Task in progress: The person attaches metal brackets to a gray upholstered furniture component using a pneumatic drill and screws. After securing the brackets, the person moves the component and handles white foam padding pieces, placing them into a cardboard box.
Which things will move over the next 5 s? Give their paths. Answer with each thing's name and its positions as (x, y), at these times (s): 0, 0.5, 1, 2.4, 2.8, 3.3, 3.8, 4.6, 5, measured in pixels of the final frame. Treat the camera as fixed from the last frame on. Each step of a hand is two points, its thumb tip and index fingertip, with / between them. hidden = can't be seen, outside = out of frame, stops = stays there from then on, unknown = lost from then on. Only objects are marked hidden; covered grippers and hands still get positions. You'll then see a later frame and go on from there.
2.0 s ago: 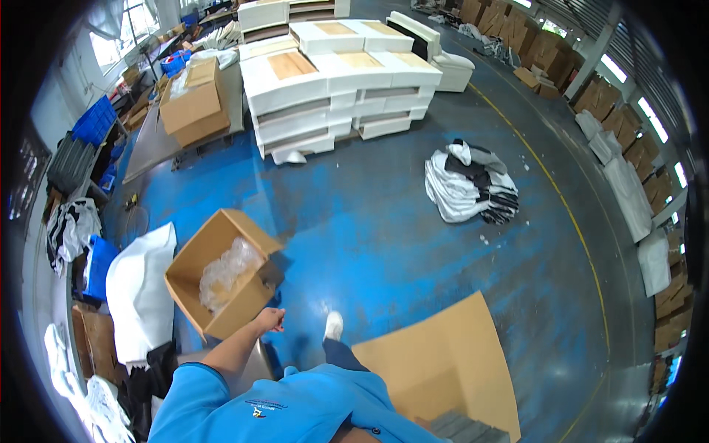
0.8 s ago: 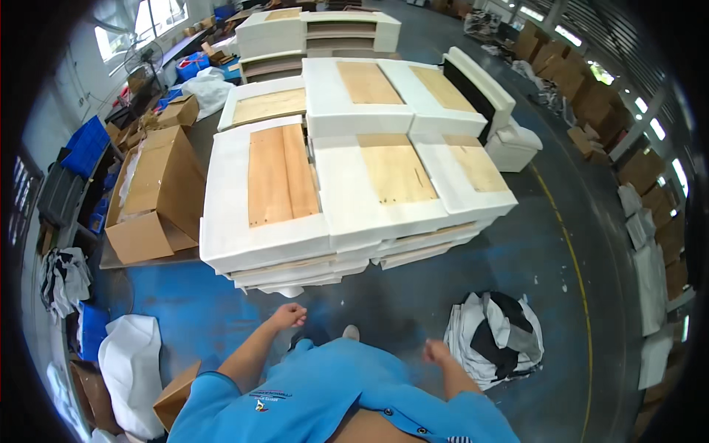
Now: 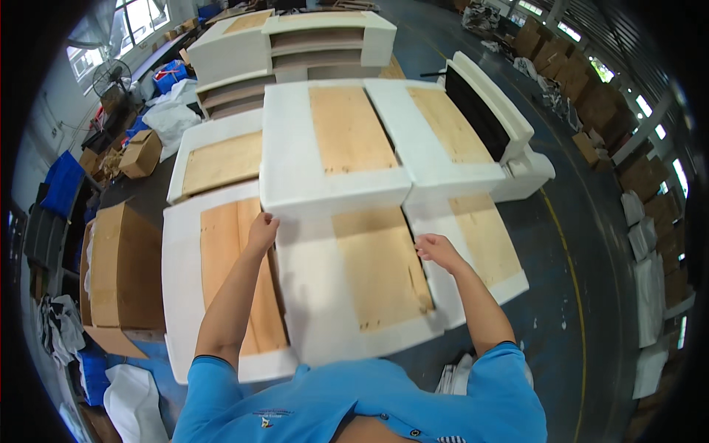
white padded wooden furniture frame: (330, 142) (326, 144) (318, 147) (306, 139) (189, 342) (88, 391) hidden (61, 304) (68, 289)
left hand: (275, 220)/(270, 219) (267, 185)/(258, 198) (263, 167)/(247, 172) (196, 240)/(188, 257) outside unknown
right hand: (414, 241)/(412, 244) (377, 140)/(389, 138) (375, 133)/(384, 143) (458, 182)/(441, 164) (374, 320)/(346, 270) (156, 364)/(147, 339) (103, 372)/(104, 377) (85, 292)/(93, 294) (67, 283)/(76, 279)

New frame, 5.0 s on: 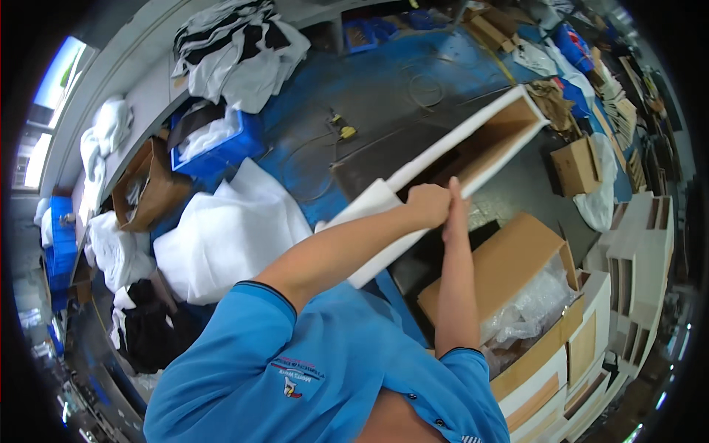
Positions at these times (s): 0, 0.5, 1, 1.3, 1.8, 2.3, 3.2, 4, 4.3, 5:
white padded wooden furniture frame: (438, 177) (451, 207) (438, 183) (445, 174) (448, 174) (438, 153) (414, 147) (441, 188) (423, 181) (486, 110)
large white padding sheet: (227, 238) (227, 238) (227, 238) (227, 238) (227, 238) (227, 238) (227, 238) (228, 244) (219, 231) (196, 204)
left hand: (444, 213)/(439, 209) (366, 189)/(363, 190) (351, 110)/(350, 108) (402, 75)/(404, 76) (527, 109)/(529, 109) (527, 121)/(530, 125) (365, 157)/(369, 186) (375, 176)/(377, 209) (350, 175)/(354, 201) (225, 165)/(230, 188)
right hand: (456, 181)/(456, 180) (458, 208)/(477, 212) (446, 217)/(465, 217) (442, 222)/(462, 224) (358, 271)/(344, 293) (323, 216)/(306, 229) (338, 215)/(328, 230) (224, 206)/(228, 203) (273, 153)/(276, 154) (250, 129)/(251, 137)

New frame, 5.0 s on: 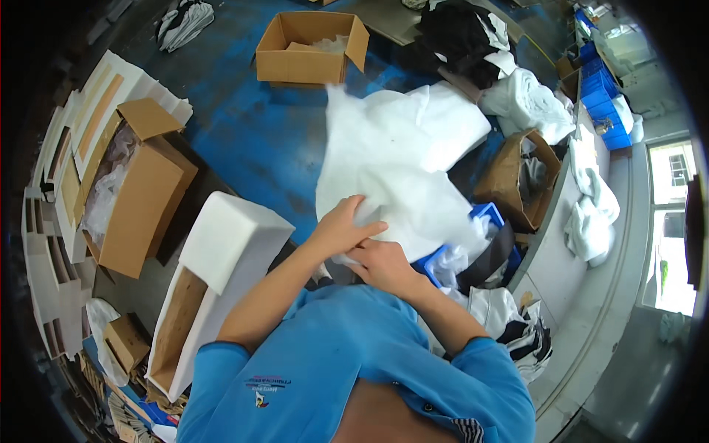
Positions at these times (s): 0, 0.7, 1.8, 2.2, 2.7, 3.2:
large white padding sheet: (399, 166) (298, 209) (375, 201) (307, 235) (283, 232) (305, 200)
left hand: (367, 218)/(356, 196) (195, 285)/(195, 265) (240, 165)/(237, 162) (167, 236)/(159, 229) (254, 265)/(258, 234) (244, 188)/(233, 166)
right hand: (351, 266)/(349, 257) (329, 230)/(326, 191) (426, 275)/(410, 265) (322, 359)/(330, 352) (268, 332)/(271, 323) (282, 226)/(291, 231)

